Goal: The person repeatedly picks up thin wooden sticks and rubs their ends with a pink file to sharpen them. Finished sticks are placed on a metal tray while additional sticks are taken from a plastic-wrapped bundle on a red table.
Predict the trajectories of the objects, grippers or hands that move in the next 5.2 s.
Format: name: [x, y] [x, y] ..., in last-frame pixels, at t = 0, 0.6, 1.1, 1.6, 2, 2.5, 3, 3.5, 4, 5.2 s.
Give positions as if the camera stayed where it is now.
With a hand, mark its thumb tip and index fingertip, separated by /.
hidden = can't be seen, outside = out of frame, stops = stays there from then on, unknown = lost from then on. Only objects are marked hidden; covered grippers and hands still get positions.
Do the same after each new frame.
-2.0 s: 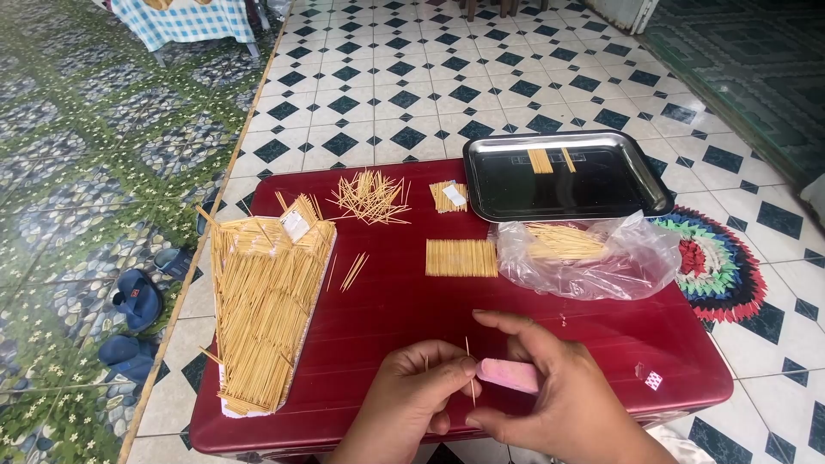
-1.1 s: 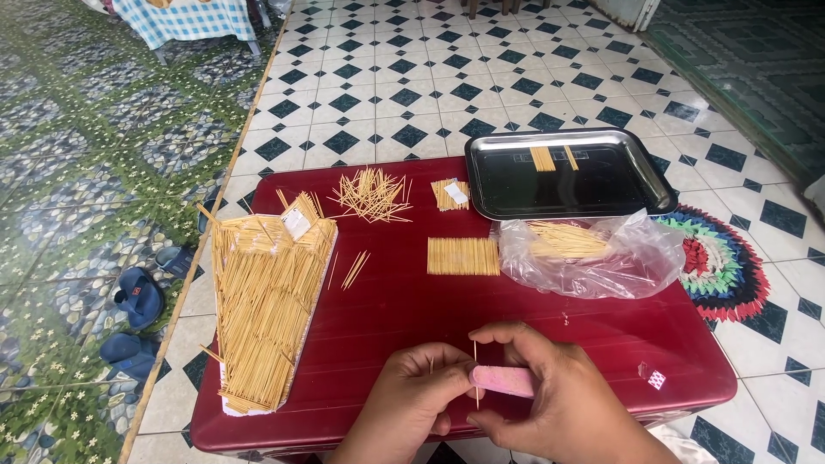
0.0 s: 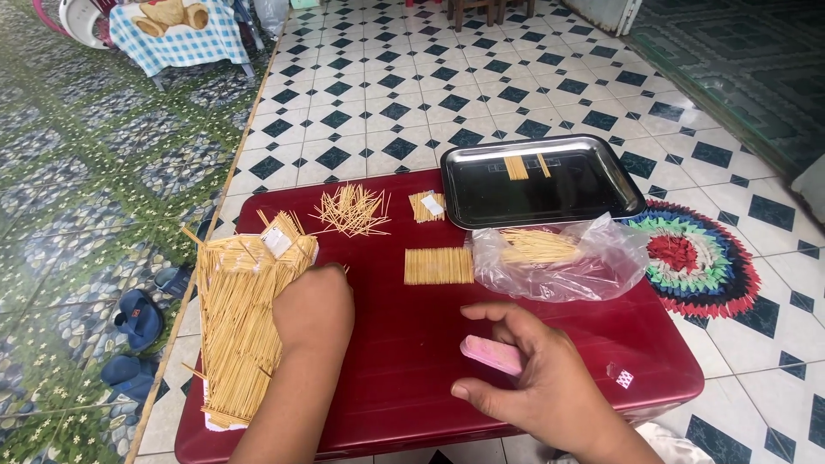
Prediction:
pink nail file: [492, 354] [506, 322] [489, 360] [478, 372] [478, 367] [489, 354] [488, 359] [490, 360] [480, 340] [488, 336]
thin wooden stick: hidden hidden [418, 372] [432, 368] [430, 361] [446, 349] [428, 351] [435, 355] [425, 353] [434, 354]
left hand: [323, 299]/[333, 296] [391, 332]/[412, 320] [429, 360]/[448, 345] [437, 358]/[458, 340] [434, 357]/[455, 336] [435, 351]/[441, 344] [426, 344]/[434, 349] [438, 354]/[440, 358] [430, 351]/[433, 358] [435, 359]/[437, 353]
right hand: [454, 389]/[463, 319] [491, 332]/[482, 322] [471, 370]/[472, 365] [447, 390]/[440, 384] [447, 382]/[446, 386] [459, 365]/[454, 375] [456, 372]/[458, 368] [456, 367]/[458, 367] [473, 340]/[473, 353] [474, 347]/[468, 340]

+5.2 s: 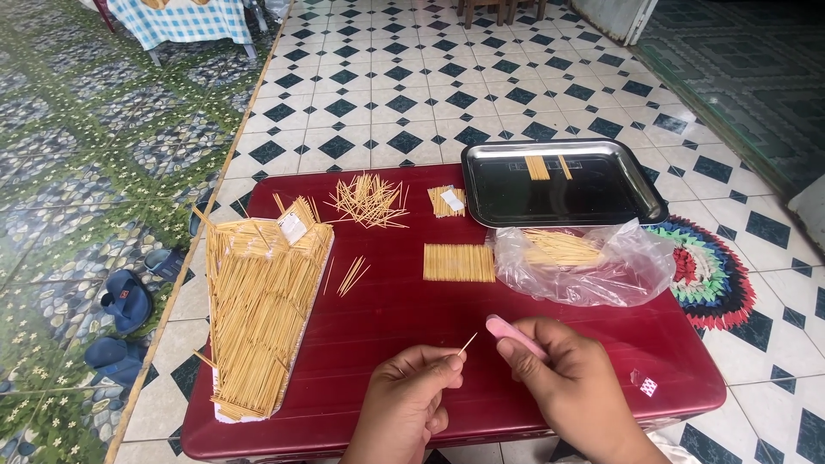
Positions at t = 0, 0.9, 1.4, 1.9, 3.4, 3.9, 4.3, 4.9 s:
pink nail file: [516, 338] [515, 337] [519, 351] [500, 369] [492, 359] [507, 338] [522, 329] [502, 378]
thin wooden stick: [459, 353] [465, 359] [462, 358] [470, 368] [451, 343] [446, 342] [433, 346] [468, 375]
left hand: [461, 358]/[462, 352] [466, 360]/[467, 365] [464, 363]/[468, 352] [473, 365]/[474, 365] [443, 344]/[447, 347] [438, 342]/[443, 345] [433, 340]/[430, 349] [472, 371]/[476, 380]
right hand: [501, 348]/[493, 340] [501, 343]/[498, 360] [479, 392]/[490, 332] [461, 415]/[474, 336] [481, 370]/[481, 376] [497, 346]/[494, 351] [508, 332]/[505, 342] [467, 424]/[467, 339]

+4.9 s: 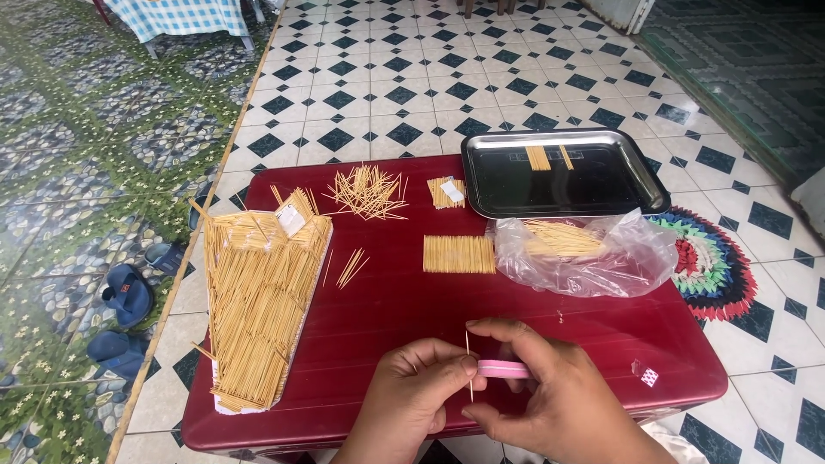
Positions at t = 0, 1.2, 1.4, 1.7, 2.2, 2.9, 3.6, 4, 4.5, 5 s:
pink nail file: [504, 369] [497, 368] [502, 365] [503, 365] [497, 370] [518, 336] [551, 310] [661, 267] [743, 257] [737, 257]
thin wooden stick: [469, 366] [472, 370] [470, 367] [471, 368] [474, 371] [423, 323] hidden hidden hidden hidden
left hand: [473, 362]/[477, 371] [475, 365]/[479, 374] [474, 361]/[473, 374] [475, 359]/[474, 374] [476, 370]/[479, 376] [426, 323]/[429, 333] [362, 190]/[364, 187] [432, 175]/[435, 185] [553, 259]/[571, 255] [549, 249]/[559, 247]
right hand: [468, 414]/[468, 330] [465, 418]/[471, 341] [472, 414]/[477, 337] [473, 415]/[478, 338] [468, 418]/[473, 342] [500, 355]/[504, 309] [536, 322]/[536, 288] [641, 277]/[641, 254] [709, 258]/[704, 240] [702, 257]/[697, 236]

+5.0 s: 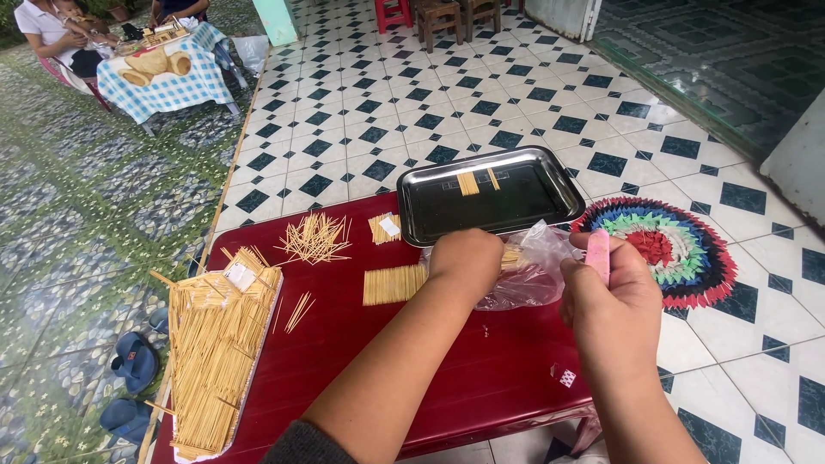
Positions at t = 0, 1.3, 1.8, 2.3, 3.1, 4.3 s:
pink nail file: [598, 258] [447, 337] [427, 353] [428, 359] [442, 342] [394, 373]
thin wooden stick: hidden [348, 353] [394, 390] [391, 399] [399, 376] [385, 371]
thin wooden stick: hidden [349, 386] [385, 417] [377, 427] hidden hidden
left hand: [476, 268]/[488, 265] [348, 361]/[357, 362] [392, 398]/[398, 411] [392, 392]/[399, 410] [387, 382]/[379, 400] [381, 382]/[383, 391]
right hand: [569, 262]/[566, 243] [426, 346]/[418, 341] [405, 357]/[394, 365] [401, 371]/[407, 388] [416, 350]/[424, 368] [397, 374]/[400, 390]

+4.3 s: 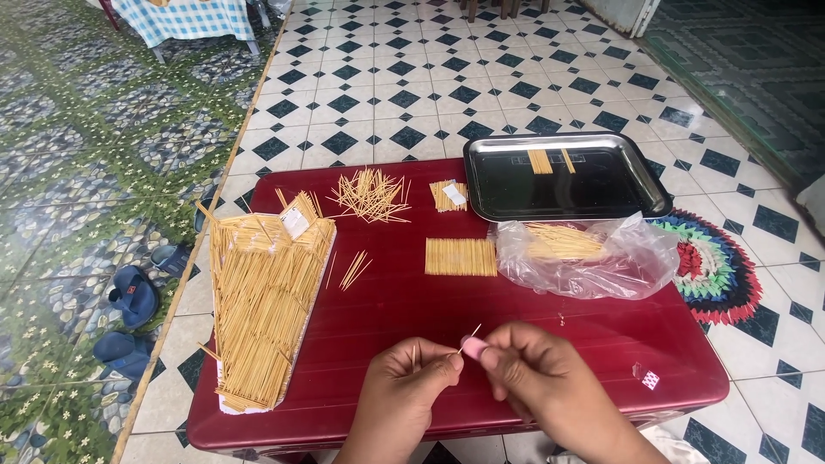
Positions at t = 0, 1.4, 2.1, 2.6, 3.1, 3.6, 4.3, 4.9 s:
pink nail file: [480, 351] [502, 335] [529, 318] [488, 355] [492, 352] [485, 355] [493, 339] [489, 358]
left hand: [458, 357]/[460, 367] [453, 357]/[468, 372] [465, 369]/[464, 381] [453, 348]/[458, 365] [450, 348]/[452, 353] [474, 354]/[471, 373] [470, 366]/[472, 369] [469, 367]/[472, 381]
right hand: [484, 352]/[484, 370] [488, 332]/[502, 362] [516, 313]/[510, 333] [480, 363]/[468, 367] [485, 359]/[476, 364] [483, 365]/[464, 352] [488, 345]/[481, 361] [479, 369]/[466, 366]

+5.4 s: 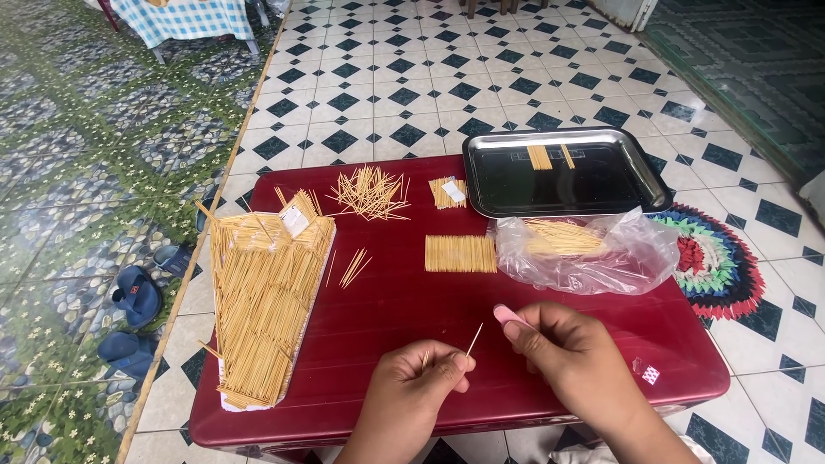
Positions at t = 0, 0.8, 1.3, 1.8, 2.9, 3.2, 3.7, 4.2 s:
pink nail file: [513, 320] [490, 356] [518, 325] stops
left hand: [465, 358]/[474, 369] [467, 363]/[466, 373] [359, 286]/[351, 289] [342, 280]/[345, 285] [345, 285]/[361, 260] [352, 283]/[357, 257] [368, 283]/[357, 267] [351, 282]/[363, 256]
right hand: [506, 325]/[502, 340] [480, 364]/[476, 369] [497, 324]/[498, 345] stops

